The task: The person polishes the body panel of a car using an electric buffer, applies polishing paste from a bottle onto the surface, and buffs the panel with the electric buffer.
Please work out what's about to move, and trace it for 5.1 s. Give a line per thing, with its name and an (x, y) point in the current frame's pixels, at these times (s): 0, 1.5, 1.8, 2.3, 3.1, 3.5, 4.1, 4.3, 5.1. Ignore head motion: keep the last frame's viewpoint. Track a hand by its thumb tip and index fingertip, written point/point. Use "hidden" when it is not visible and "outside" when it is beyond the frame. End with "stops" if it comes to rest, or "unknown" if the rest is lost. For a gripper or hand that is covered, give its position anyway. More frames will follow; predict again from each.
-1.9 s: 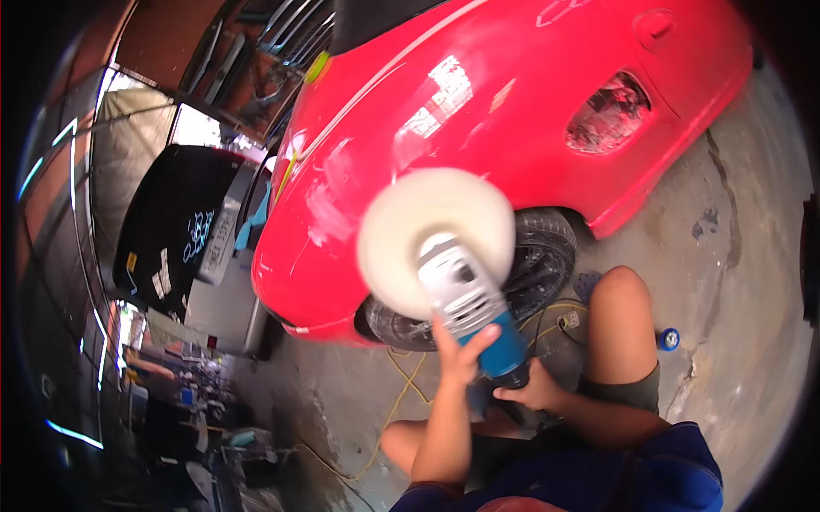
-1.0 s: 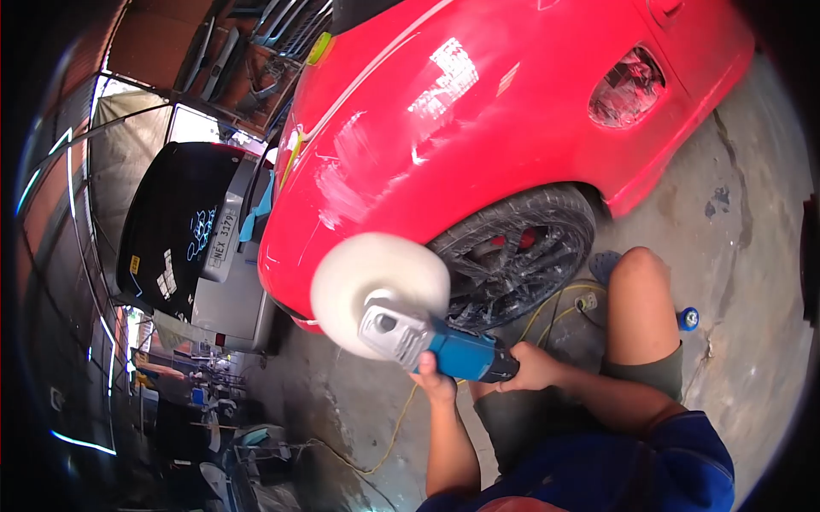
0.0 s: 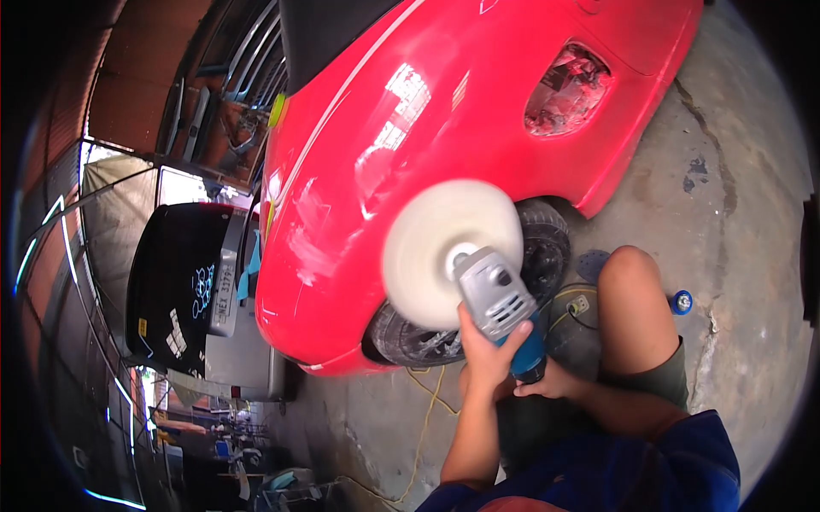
blue and silver electric buffer with white foam pad: (488, 289) (419, 360) (401, 372) (510, 223) (459, 249) (413, 290) (368, 356) (365, 374) (556, 205)
left hand: (527, 322)/(482, 293) (446, 382)/(428, 355) (421, 396)/(419, 361) (557, 271)/(505, 231) (520, 287)/(458, 260) (461, 326)/(410, 295) (388, 386)/(386, 347) (372, 402)/(385, 357) (589, 252)/(527, 217)
right hand: (515, 391)/(516, 378) (497, 402)/(501, 384) (491, 405)/(504, 389) (534, 369)/(540, 352) (520, 389)/(526, 373) (497, 400)/(500, 384) (467, 420)/(473, 398) (463, 421)/(477, 401) (535, 364)/(535, 345)

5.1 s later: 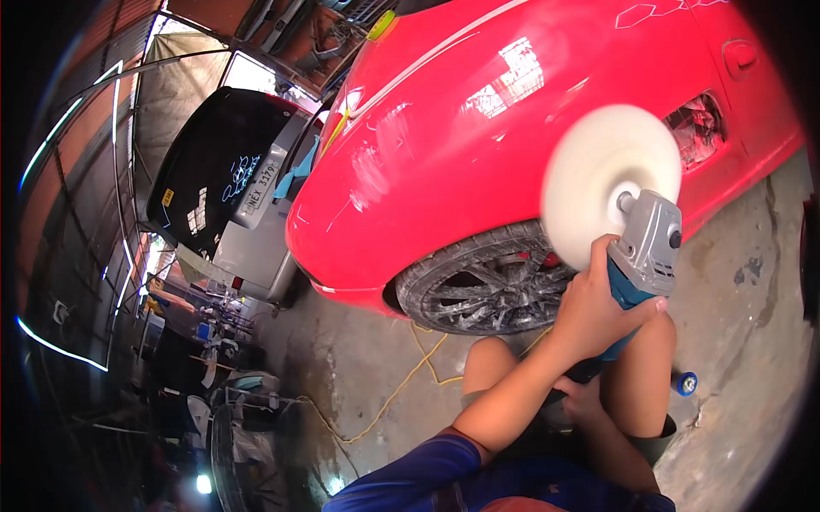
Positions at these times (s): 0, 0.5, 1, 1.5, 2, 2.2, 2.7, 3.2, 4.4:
blue and silver electric buffer with white foam pad: (641, 241) (463, 290) (370, 339) (496, 301) (505, 308) (426, 335) (442, 326) (544, 298) (568, 278)
left hand: (655, 304)/(614, 240) (486, 343)/(454, 298) (367, 362)/(391, 334) (511, 354)/(491, 305) (519, 356)/(488, 309) (436, 366)/(443, 333) (458, 361)/(461, 319) (558, 340)/(527, 296) (591, 337)/(556, 283)
right hand: (549, 380)/(557, 362) (492, 401)/(496, 376) (448, 402)/(459, 390) (501, 398)/(511, 378) (499, 393)/(505, 382) (484, 392)/(493, 381) (499, 383)/(508, 369) (520, 374)/(524, 349) (529, 385)/(532, 373)

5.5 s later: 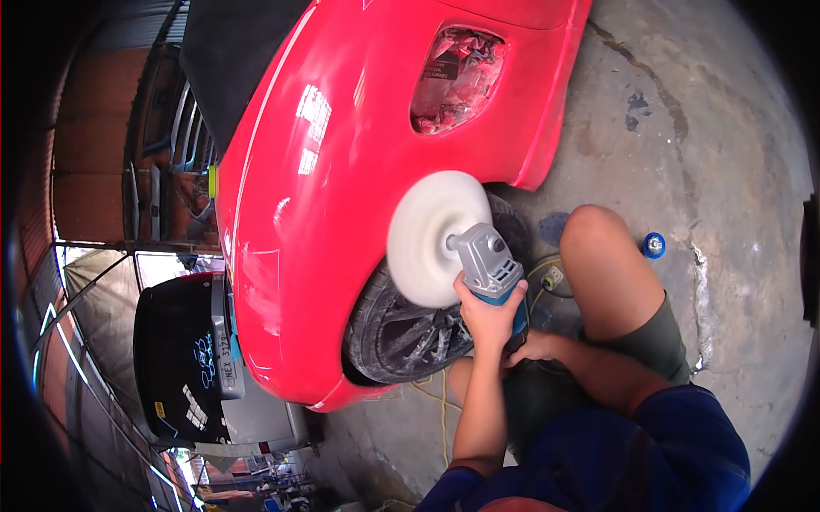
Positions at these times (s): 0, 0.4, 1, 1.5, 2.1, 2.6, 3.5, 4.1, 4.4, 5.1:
blue and silver electric buffer with white foam pad: (479, 259) (453, 282) (458, 287) (450, 283) (466, 240) (487, 209) (455, 229) (431, 186) (441, 197) (408, 267)
left hand: (520, 284)/(468, 271) (508, 293)/(450, 288) (510, 297)/(455, 293) (503, 293)/(446, 290) (521, 259)/(457, 250) (537, 236)/(476, 221) (514, 241)/(459, 226) (454, 261)/(455, 262) (490, 358)/(471, 359) (463, 300)/(437, 263)
right hand: (506, 367)/(501, 354) (511, 366)/(505, 355) (515, 368)/(511, 359) (508, 368)/(502, 357) (513, 352)/(510, 340) (514, 339)/(511, 326) (523, 345)/(520, 329) (515, 323)/(519, 310) (517, 335)/(523, 325) (504, 367)/(506, 348)

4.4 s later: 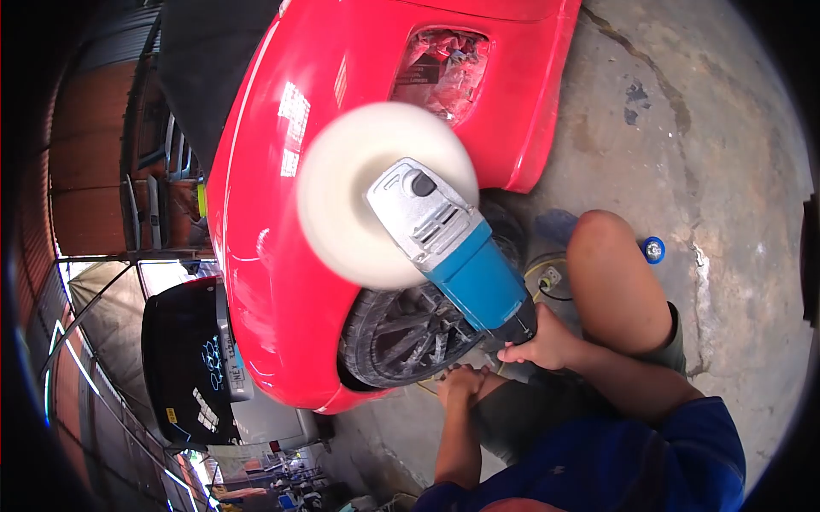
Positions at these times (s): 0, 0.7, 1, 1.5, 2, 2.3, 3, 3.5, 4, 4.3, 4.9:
blue and silver electric buffer with white foam pad: (422, 218) (389, 293) (410, 239) (392, 305) (425, 275) (409, 289) (413, 290) (464, 253) (381, 354) (362, 396) (415, 331)
left hand: (485, 364)/(467, 364) (438, 336)/(417, 291) (460, 284)/(410, 261) (446, 333)/(403, 310) (478, 312)/(417, 292) (466, 315)/(406, 296) (475, 313)/(416, 292) (508, 291)/(445, 272) (420, 372)/(386, 354) (384, 412)/(378, 379) (455, 355)/(430, 329)
right hand: (501, 358)/(508, 347) (489, 386)/(493, 365) (491, 374)/(492, 358) (484, 397)/(482, 370) (479, 390)/(481, 356) (476, 386)/(480, 329) (484, 377)/(491, 322) (487, 374)/(489, 340) (458, 407)/(461, 359) (447, 421)/(439, 368) (458, 381)/(459, 324)

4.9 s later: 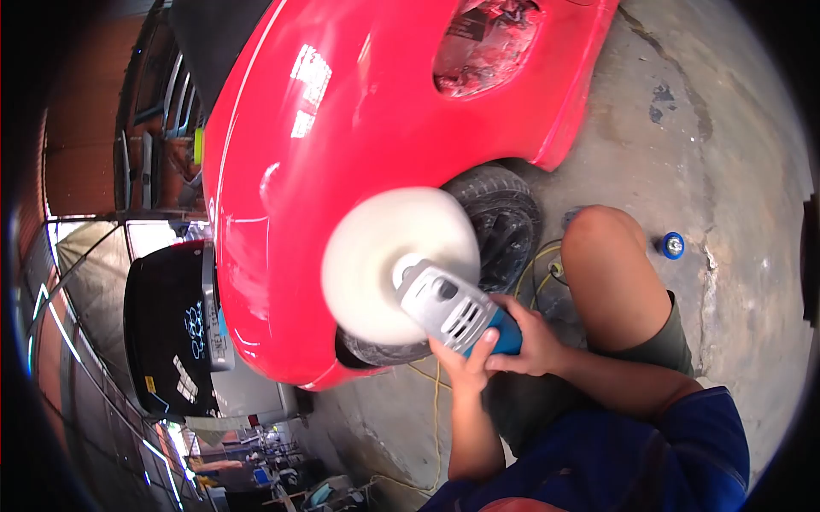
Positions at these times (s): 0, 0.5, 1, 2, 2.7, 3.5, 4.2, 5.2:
blue and silver electric buffer with white foam pad: (441, 301) (482, 258) (466, 254) (410, 317) (447, 174) (400, 280) (390, 338) (439, 288)
left hand: (489, 331)/(457, 300) (528, 290)/(476, 272) (520, 287)/(461, 264) (440, 364)/(448, 303) (487, 239)/(470, 183) (431, 344)/(431, 276) (412, 392)/(427, 324) (499, 317)/(464, 285)
right hand: (487, 361)/(489, 297) (517, 327)/(512, 280) (513, 324)/(504, 273) (478, 366)/(477, 290) (507, 266)/(515, 192) (472, 351)/(481, 266) (457, 381)/(458, 308) (506, 330)/(495, 276)

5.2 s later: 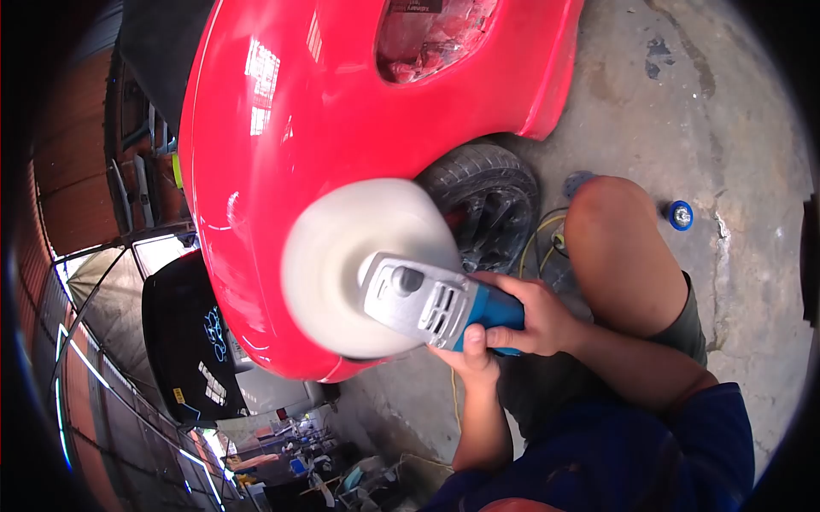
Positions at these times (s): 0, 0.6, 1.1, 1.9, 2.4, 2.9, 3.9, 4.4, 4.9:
blue and silver electric buffer with white foam pad: (414, 296) (441, 267) (341, 398) (350, 204) (329, 247) (318, 310) (329, 256) (356, 196) (344, 288)
left hand: (477, 325)/(444, 286) (493, 307)/(436, 289) (362, 423)/(370, 373) (401, 310)/(391, 218) (380, 345)/(383, 253) (360, 389)/(369, 304) (366, 356)/(393, 240) (431, 277)/(403, 199) (403, 356)/(386, 282)
right hand: (486, 337)/(476, 275) (498, 318)/(485, 291) (398, 427)/(377, 370) (469, 368)/(462, 227) (462, 390)/(442, 256) (433, 420)/(412, 306) (481, 383)/(460, 264) (493, 360)/(492, 233) (471, 401)/(456, 304)

